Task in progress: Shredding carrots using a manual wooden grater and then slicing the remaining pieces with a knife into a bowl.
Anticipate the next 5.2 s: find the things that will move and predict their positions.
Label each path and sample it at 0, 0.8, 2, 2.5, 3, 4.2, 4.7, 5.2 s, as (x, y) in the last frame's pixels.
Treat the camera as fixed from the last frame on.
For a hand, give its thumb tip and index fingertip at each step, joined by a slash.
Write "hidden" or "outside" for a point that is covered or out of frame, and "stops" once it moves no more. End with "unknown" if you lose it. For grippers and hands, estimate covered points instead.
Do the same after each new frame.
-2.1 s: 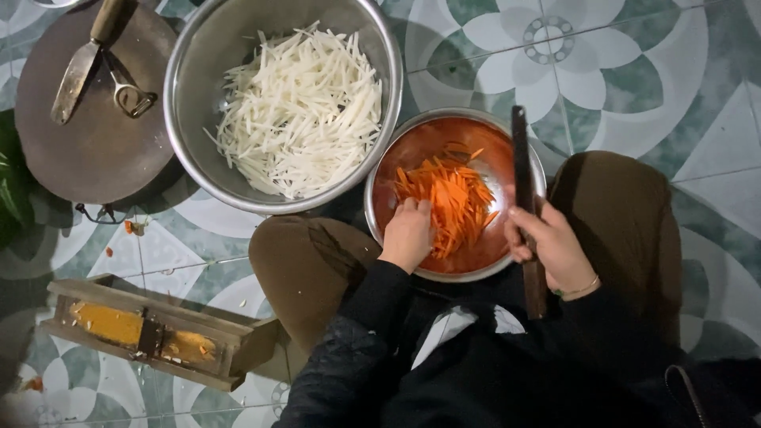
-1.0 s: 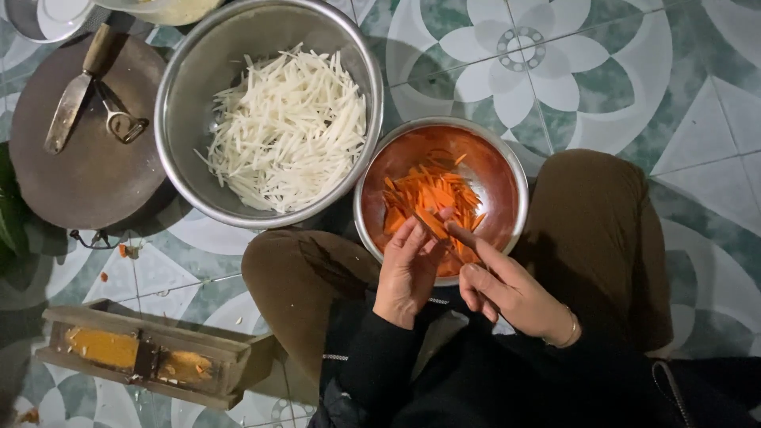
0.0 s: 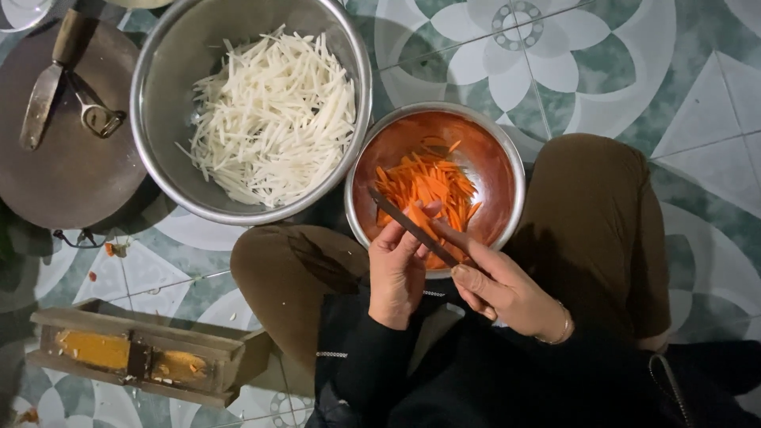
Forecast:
dark-bladed knife with wooden handle: (445, 256) (428, 264) (430, 259) (446, 234) (474, 227) (442, 258) (443, 255) (430, 265)
carrot chunk: (420, 221) (422, 236) (420, 242) (429, 237) (429, 234) (418, 233) (423, 238) (415, 245)
left hand: (422, 226)/(417, 203) (427, 237)/(427, 225) (416, 235)/(434, 231) (424, 235)/(420, 225) (425, 242)/(419, 223) (431, 242)/(415, 216) (440, 248)/(423, 229) (431, 247)/(426, 212)
right hand: (460, 262)/(434, 228) (434, 268)/(416, 261) (437, 269)/(421, 245) (457, 240)/(441, 227) (478, 212)/(475, 255) (452, 260)/(435, 232) (451, 256)/(433, 230) (439, 263)/(426, 230)

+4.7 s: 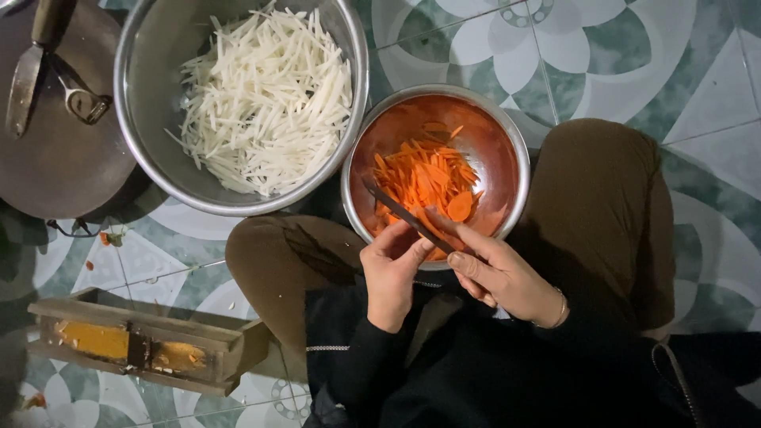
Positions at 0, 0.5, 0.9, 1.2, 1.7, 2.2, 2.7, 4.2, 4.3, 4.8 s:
dark-bladed knife with wooden handle: (442, 245) (429, 255) (427, 253) (432, 246) (440, 241) (446, 231) (450, 233) (449, 242) stops
left hand: (439, 237)/(422, 217) (429, 238)/(425, 200) (425, 225)/(441, 217) (420, 238)/(421, 227) (431, 235)/(421, 222) (433, 232)/(423, 215) (429, 228)/(426, 212) (429, 232)/(417, 208) stops
right hand: (450, 246)/(431, 218) (438, 253)/(425, 219) (433, 254)/(423, 254) (437, 249)/(423, 225) (445, 242)/(432, 217) (453, 232)/(435, 215) (455, 227)/(437, 209) (461, 245)/(432, 214) stops

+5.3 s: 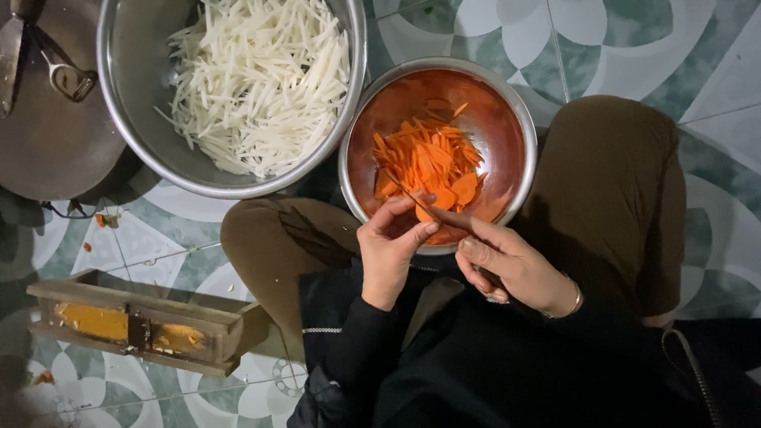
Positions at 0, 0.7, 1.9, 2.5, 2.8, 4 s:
dark-bladed knife with wooden handle: (452, 232) (445, 230) (441, 214) (471, 224) (465, 216) (446, 225)
left hand: (442, 226)/(421, 202) (448, 231)/(429, 205) (423, 216)/(426, 198) (429, 222)/(422, 201) (422, 220)/(417, 199) (430, 217)/(419, 199)
right hand: (465, 236)/(433, 213) (458, 234)/(441, 204) (450, 221)/(438, 201) (476, 197)/(444, 214) (471, 211)/(450, 205) (458, 222)/(433, 208)

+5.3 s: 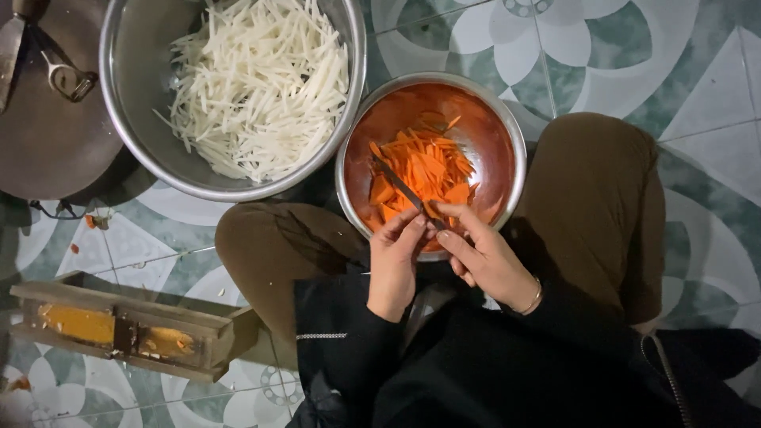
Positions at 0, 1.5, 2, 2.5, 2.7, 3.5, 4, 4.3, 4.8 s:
dark-bladed knife with wooden handle: (438, 224) (441, 226) (441, 241) (447, 213) (447, 222) (494, 203) (499, 199) (462, 226) (453, 216)
carrot chunk: (426, 224) (423, 224) (416, 221) (441, 227) hidden hidden hidden hidden hidden
thin carrot slice: hidden hidden hidden hidden hidden hidden hidden (422, 206) (433, 216)
left hand: (422, 221)/(424, 209) (425, 220)/(421, 214) (414, 213)/(409, 205) (436, 226)/(431, 219) (424, 217)/(423, 207) (420, 195)/(422, 187) (446, 187)/(441, 185) (429, 193)/(426, 181) (428, 209)/(427, 208)
right hand: (443, 229)/(435, 210) (450, 233)/(438, 196) (448, 253)/(429, 211) (458, 230)/(443, 193) (465, 238)/(446, 191) (498, 197)/(475, 182) (503, 197)/(485, 173) (472, 244)/(459, 194) (457, 228)/(444, 183)

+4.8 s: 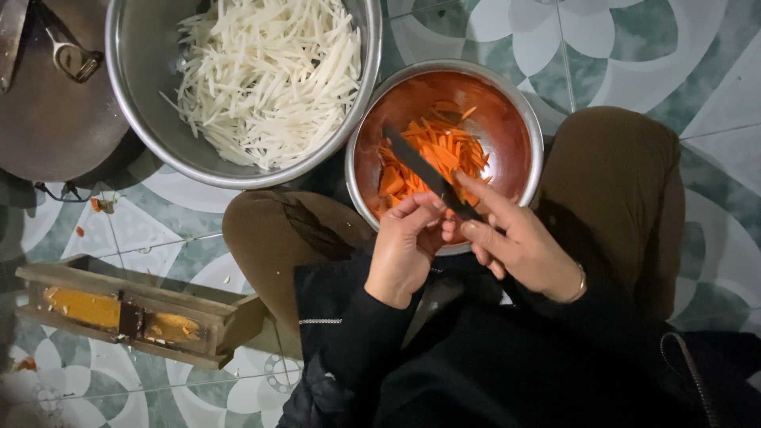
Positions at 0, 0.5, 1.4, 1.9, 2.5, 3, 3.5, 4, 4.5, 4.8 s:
dark-bladed knife with wooden handle: (464, 210) (453, 229) (453, 229) (458, 211) (455, 225) (454, 229) (458, 216) (454, 228) (489, 193) (496, 193)
thin carrot slice: (442, 210) (428, 190) (428, 193) (439, 205) (431, 200) (436, 201) (442, 213) (431, 201) hidden hidden
left hand: (437, 202)/(436, 201) (425, 192)/(418, 176) (423, 192)/(417, 183) (435, 205)/(430, 192) (431, 201)/(425, 196) (432, 200)/(425, 193) (448, 212)/(442, 209) (437, 199)/(432, 196) (436, 190)/(436, 177) (432, 202)/(427, 193)
right hand: (467, 223)/(455, 176) (470, 247)/(451, 195) (465, 249)/(446, 198) (477, 229)/(457, 179) (466, 243)/(449, 192) (474, 244)/(454, 190) (472, 228)/(455, 183) (468, 246)/(448, 198) (490, 180)/(476, 148) (501, 186)/(480, 159)

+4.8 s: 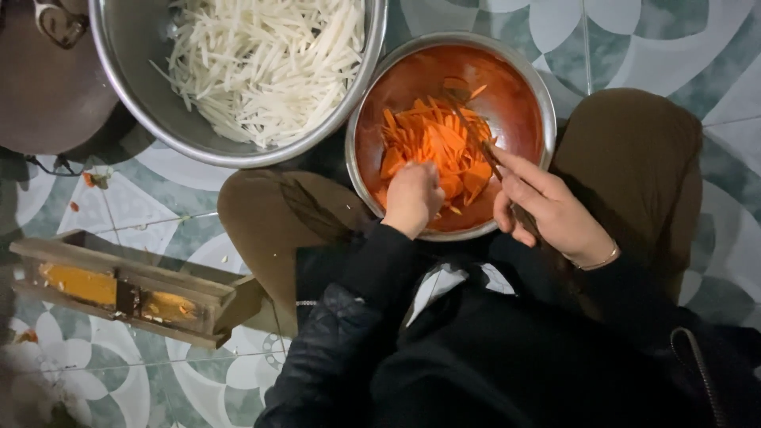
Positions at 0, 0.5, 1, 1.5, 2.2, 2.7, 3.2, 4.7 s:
dark-bladed knife with wooden handle: (503, 182) (468, 210) (470, 212) (468, 219) (464, 228) (463, 220) (476, 193) (452, 223)
thin carrot slice: hidden (431, 176) (439, 185) (444, 184) (445, 188) (441, 178) (452, 194) (437, 192)
left hand: (435, 190)/(429, 181) (428, 186)/(429, 162) (433, 182)/(427, 173) (440, 183)/(435, 176) (437, 177)/(430, 180) (435, 186)/(427, 167) (453, 202)/(445, 185) (434, 190)/(426, 189)
right hand: (508, 175)/(487, 146) (483, 232)/(462, 179) (484, 232)/(464, 185) (486, 241)/(462, 185) (484, 251)/(460, 191) (476, 246)/(458, 187) (487, 210)/(465, 156) (473, 241)/(447, 207)

